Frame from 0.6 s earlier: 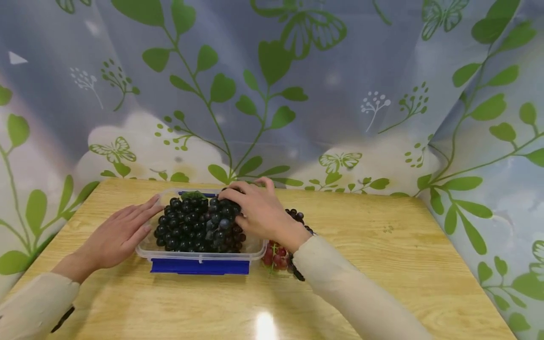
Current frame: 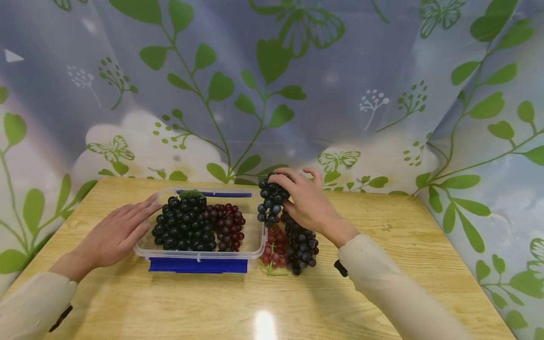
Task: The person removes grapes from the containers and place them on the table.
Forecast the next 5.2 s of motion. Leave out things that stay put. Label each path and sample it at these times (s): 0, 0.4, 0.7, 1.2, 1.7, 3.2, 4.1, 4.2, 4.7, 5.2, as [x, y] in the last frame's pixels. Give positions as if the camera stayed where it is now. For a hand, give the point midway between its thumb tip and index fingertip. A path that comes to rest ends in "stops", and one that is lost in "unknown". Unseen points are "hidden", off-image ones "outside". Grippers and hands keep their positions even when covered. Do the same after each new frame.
small blue-black grape bunch: [273, 200] [321, 202] [335, 215] [331, 234] [321, 236] [318, 244] stops
right hand: [277, 189] [317, 194] [329, 205] [328, 224] [324, 228] [321, 235] [326, 227] [328, 224] [334, 217] unknown

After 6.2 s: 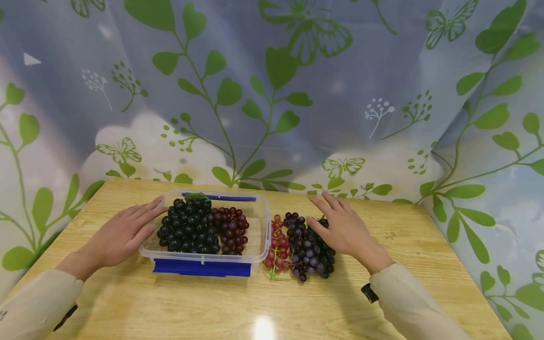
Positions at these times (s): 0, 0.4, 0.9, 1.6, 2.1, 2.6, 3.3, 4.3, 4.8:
right hand: [307, 206] [293, 203] [279, 195] [252, 202] [233, 210] [235, 224] stops

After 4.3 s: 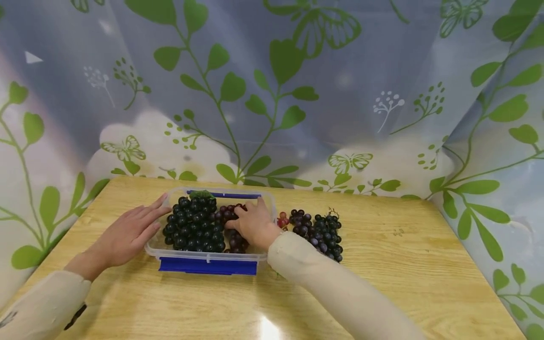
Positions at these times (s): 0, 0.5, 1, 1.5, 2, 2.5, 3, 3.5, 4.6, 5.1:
dark red grape bunch: [235, 229] [234, 227] [236, 224] [243, 216] [260, 203] [309, 196] [350, 208] [360, 230] [353, 243] [356, 244]
right hand: [239, 228] [239, 226] [242, 219] [248, 209] [268, 194] [313, 191] [351, 203] [361, 223] [350, 239] [352, 238]

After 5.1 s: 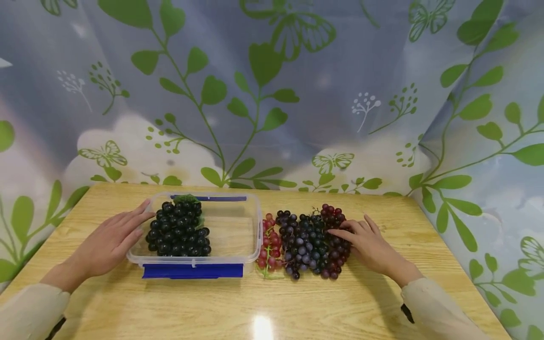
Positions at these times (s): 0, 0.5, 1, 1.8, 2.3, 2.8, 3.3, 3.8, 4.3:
right hand: [337, 236] [339, 234] [345, 225] [345, 213] [339, 211] [322, 207] unknown

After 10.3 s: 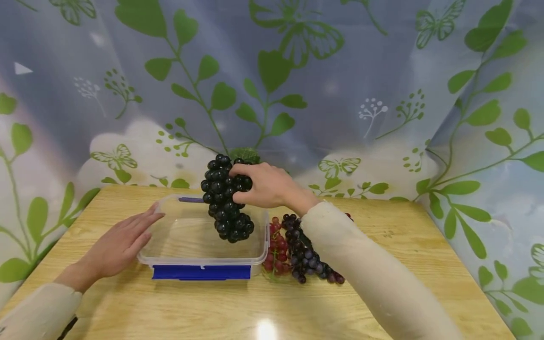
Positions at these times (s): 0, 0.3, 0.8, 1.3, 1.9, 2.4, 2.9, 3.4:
large black grape bunch with leaf: [230, 195] [251, 189] [294, 182] [343, 187] [383, 206] [406, 228] [397, 237] [386, 248]
right hand: [234, 185] [257, 179] [300, 171] [348, 176] [387, 191] [408, 212] [395, 222] [380, 230]

